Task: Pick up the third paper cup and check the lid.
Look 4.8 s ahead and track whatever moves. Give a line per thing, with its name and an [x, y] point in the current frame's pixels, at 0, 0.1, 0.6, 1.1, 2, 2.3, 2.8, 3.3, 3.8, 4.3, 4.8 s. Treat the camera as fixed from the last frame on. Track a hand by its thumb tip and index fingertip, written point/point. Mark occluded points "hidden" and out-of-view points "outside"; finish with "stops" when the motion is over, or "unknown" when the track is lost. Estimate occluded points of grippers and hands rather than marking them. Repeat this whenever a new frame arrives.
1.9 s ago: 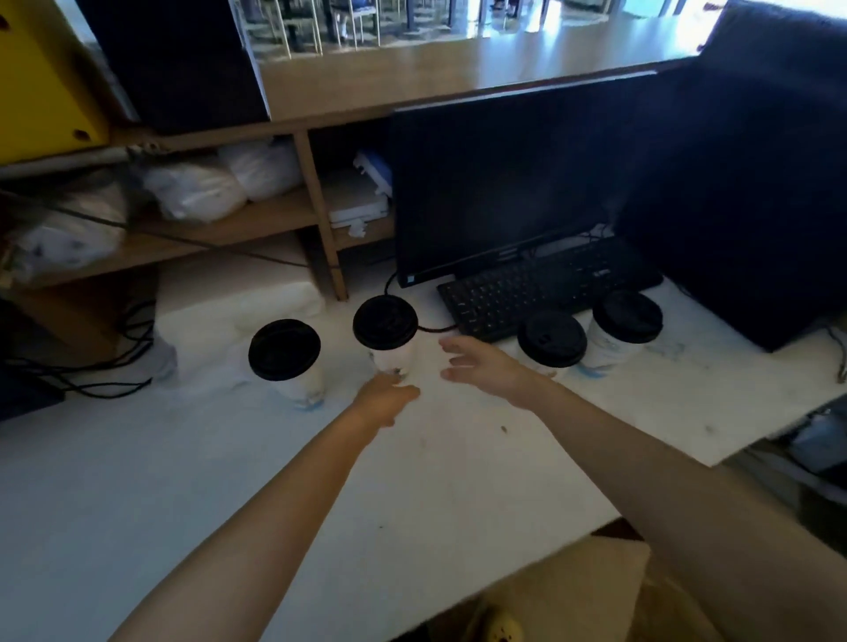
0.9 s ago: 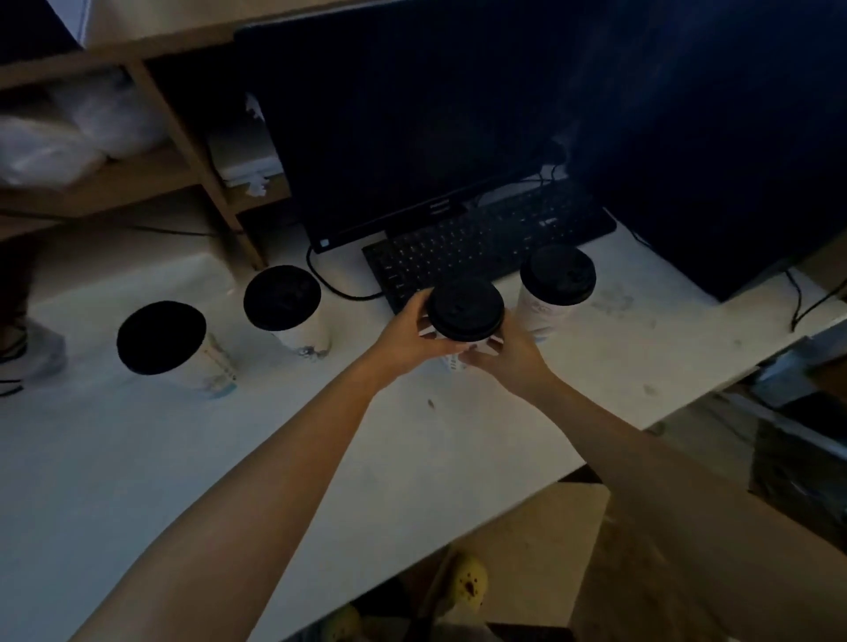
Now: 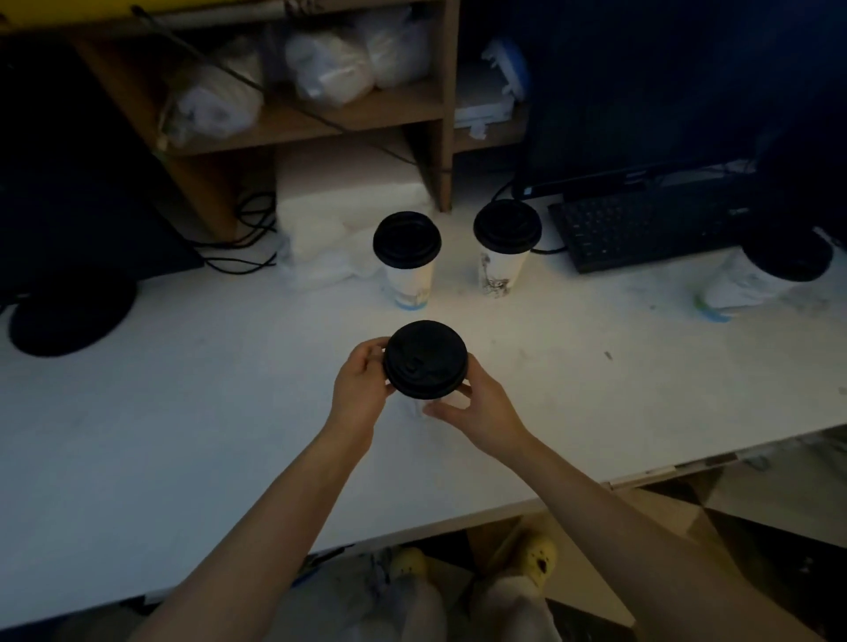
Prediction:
white paper cup with black lid: [425, 369] [419, 372] [423, 370] [422, 367] [418, 364] [418, 363] [404, 367] [411, 378] [415, 353] [411, 361] [414, 365]
left hand: [378, 349]/[396, 341] [370, 340]/[392, 341] [396, 314]/[409, 311] [402, 303]/[421, 304] [394, 312]/[408, 323] [399, 308]/[419, 311] [420, 289]/[413, 303] [437, 318]/[428, 314] [428, 311]/[413, 300] [437, 303]/[433, 294] [431, 306]/[430, 306]
right hand: [420, 403]/[438, 345] [418, 407]/[436, 348] [434, 325]/[416, 324] [449, 320]/[424, 320] [430, 316]/[423, 328] [443, 315]/[423, 326] [407, 402]/[424, 349] [386, 409]/[399, 355] [365, 387]/[401, 351] [380, 396]/[416, 347] [389, 398]/[411, 343]

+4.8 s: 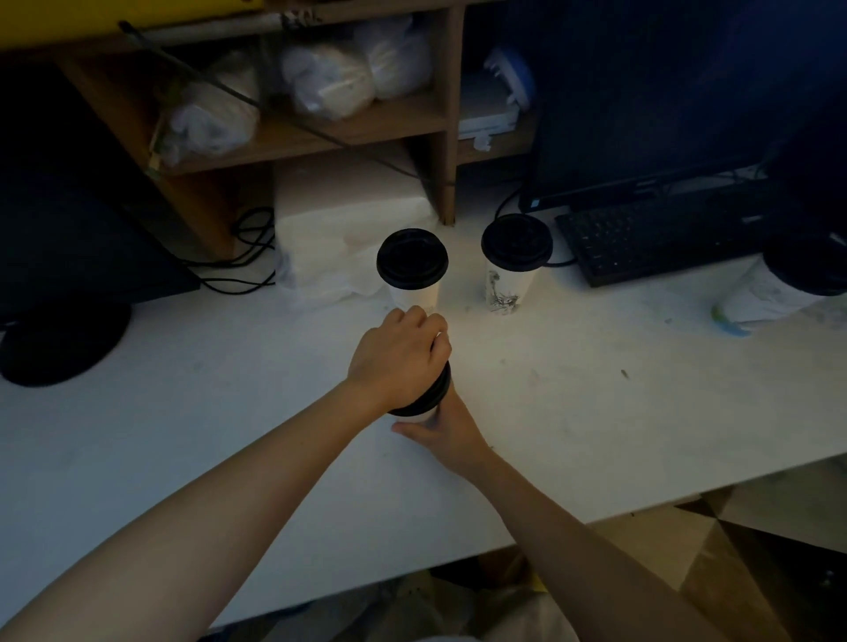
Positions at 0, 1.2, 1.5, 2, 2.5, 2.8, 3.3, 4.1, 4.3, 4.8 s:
white paper cup with black lid: [422, 393] [457, 190] [461, 188] [446, 197] [457, 200] [464, 214] [474, 195] [486, 139] [495, 91] [490, 77]
left hand: [439, 330]/[437, 328] [440, 168]/[417, 122] [429, 198]/[410, 85] [353, 92]/[421, 155] [433, 212]/[415, 84] [415, 173]/[410, 118] [437, 237]/[435, 106] [472, 225]/[430, 144] [494, 194]/[446, 129] [514, 189]/[492, 128]
right hand: [396, 426]/[418, 367] [470, 245]/[502, 117] [567, 109]/[492, 211] [510, 218]/[520, 153] [525, 164]/[471, 209] [524, 215]/[509, 188] [569, 168]/[505, 198] [536, 78]/[526, 86] [518, 5]/[525, 3] [461, 15]/outside

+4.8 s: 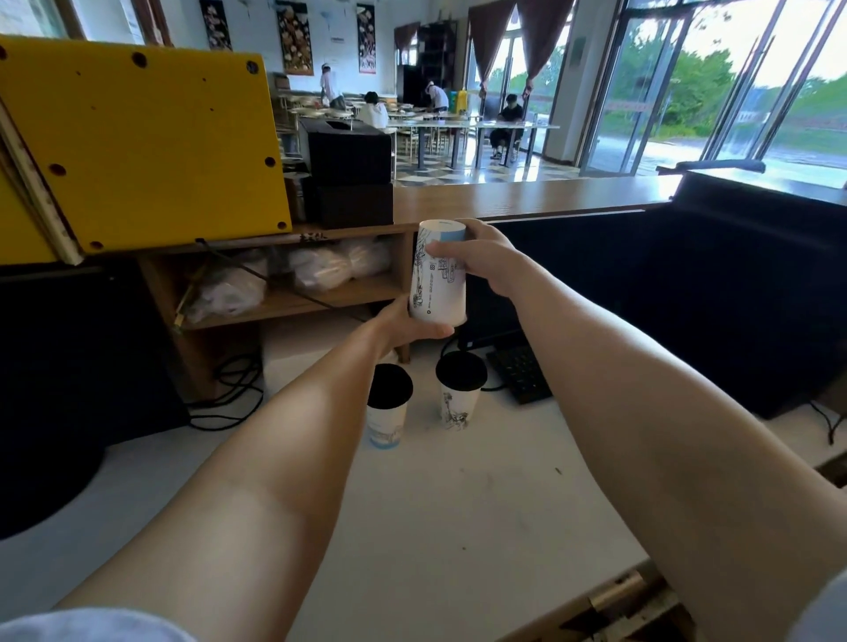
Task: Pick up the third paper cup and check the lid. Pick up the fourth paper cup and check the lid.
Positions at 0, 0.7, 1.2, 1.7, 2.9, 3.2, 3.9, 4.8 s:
white paper cup with black lid: [439, 274] [440, 289] [426, 328] [405, 293] [392, 367] [391, 447] [398, 458] [413, 453]
left hand: [460, 333]/[441, 298] [405, 292]/[437, 308] [411, 309]/[406, 318] [401, 277]/[388, 280] [400, 381]/[388, 340] [399, 464]/[384, 422] [404, 479]/[383, 442] [560, 471]/[531, 470]
right hand: [425, 249]/[441, 229] [451, 267]/[457, 248] [455, 345]/[451, 305] [415, 335]/[419, 301] [402, 400]/[409, 352] [397, 478]/[402, 424] [404, 485]/[408, 436] [604, 451]/[601, 446]

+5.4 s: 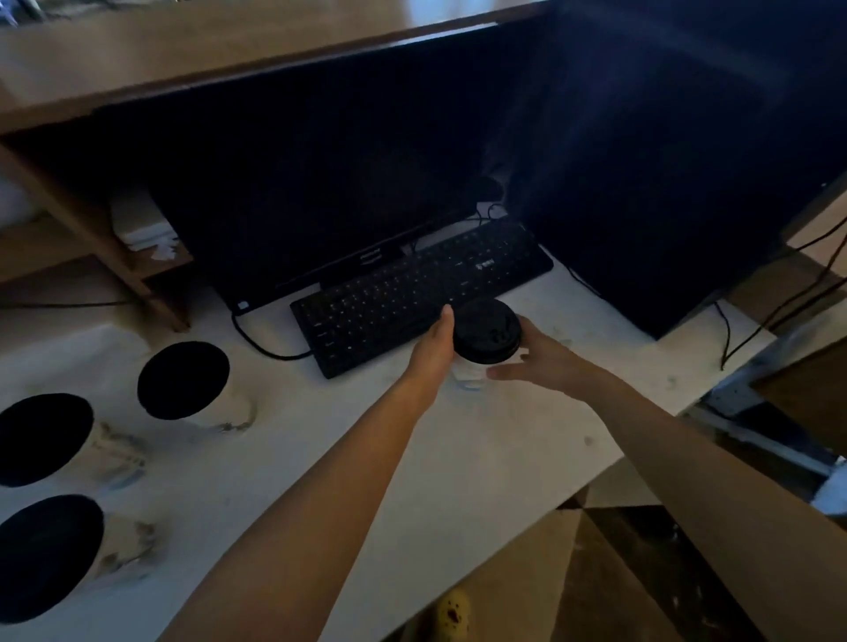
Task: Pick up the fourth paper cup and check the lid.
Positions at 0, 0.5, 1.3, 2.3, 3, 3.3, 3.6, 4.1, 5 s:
white paper cup with black lid: [483, 344] [374, 383] [265, 458] [268, 468] [275, 489] [289, 488] [285, 486] [284, 481] [230, 447]
left hand: [455, 304]/[467, 319] [336, 344]/[351, 347] [224, 443]/[228, 415] [225, 427]/[228, 403] [266, 400]/[263, 391] [282, 412]/[269, 378] [294, 411]/[284, 393] [286, 416]/[296, 408] [205, 356]/[214, 337]
right hand: [483, 374]/[495, 318] [375, 416]/[373, 342] [264, 406]/[255, 415] [261, 411]/[246, 430] [313, 494]/[286, 449] [286, 528]/[271, 454] [283, 525]/[270, 457] [280, 522]/[273, 442] [245, 499]/[244, 428]

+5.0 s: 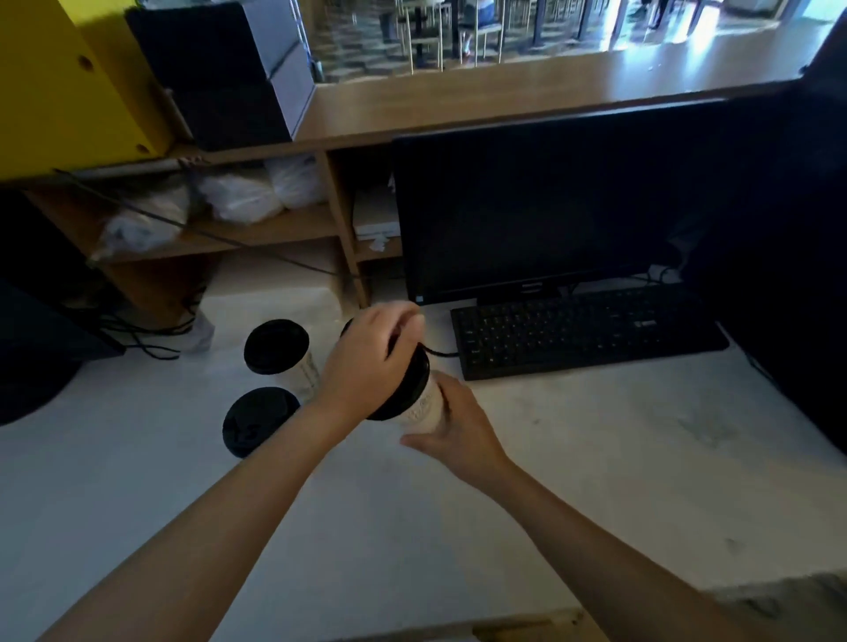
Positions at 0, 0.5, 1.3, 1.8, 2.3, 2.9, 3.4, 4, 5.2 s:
white paper cup with black lid: [408, 390] [381, 306] [360, 274] [349, 274] [358, 286] [364, 267] [374, 255] [388, 166] [369, 183]
left hand: [419, 316]/[419, 308] [369, 297]/[357, 263] [246, 256]/[334, 248] [325, 296]/[285, 209] [300, 266]/[328, 232] [337, 310]/[311, 225] [345, 308]/[328, 210] [402, 238]/[372, 181] [328, 204]/[412, 204]
right hand: [397, 439]/[412, 385] [404, 333]/[406, 259] [393, 280]/[410, 225] [398, 227]/[392, 261] [389, 302]/[395, 230] [443, 224]/[400, 246] [422, 231]/[410, 227] [377, 102]/[404, 104] [360, 156]/[389, 112]

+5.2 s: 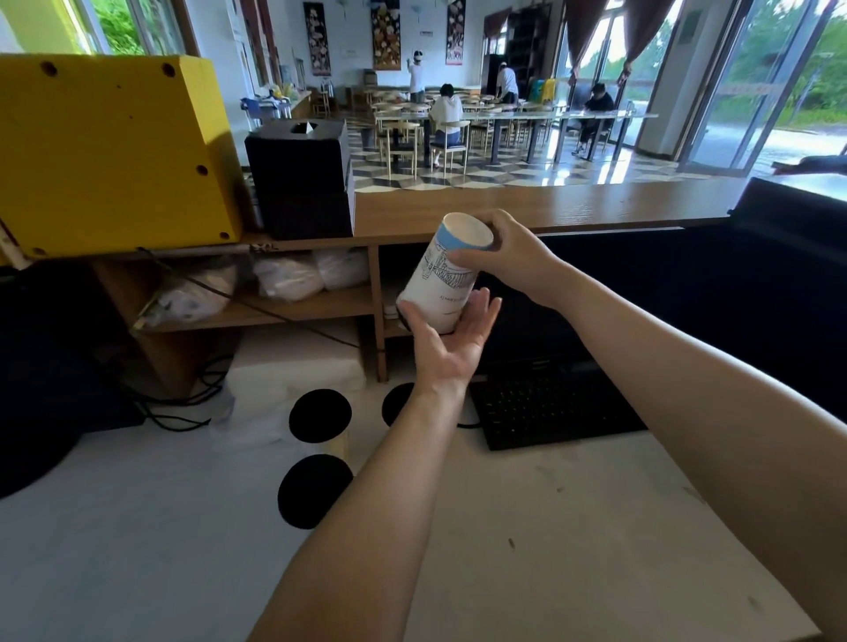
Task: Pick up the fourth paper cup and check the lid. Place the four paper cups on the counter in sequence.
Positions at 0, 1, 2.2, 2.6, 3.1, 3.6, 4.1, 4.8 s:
white paper cup with black lid: [397, 405] [397, 405] [397, 417] [369, 321] [414, 102] [480, 120] [473, 143] [444, 119]
white paper cup with black lid: [442, 274] [419, 221] [338, 293] [333, 266] [387, 143] [409, 160] [394, 176] [390, 169]
left hand: [407, 289]/[467, 291] [449, 213]/[415, 185] [351, 294]/[342, 264] [345, 263]/[340, 233] [409, 121]/[380, 104] [433, 139]/[399, 125] [416, 161]/[375, 146] [402, 187]/[384, 187]
right hand: [448, 256]/[463, 224] [415, 279]/[426, 249] [396, 440]/[424, 399] [408, 343]/[425, 305] [447, 160]/[462, 142] [459, 156]/[485, 150] [451, 178]/[477, 167] [456, 185]/[465, 184]

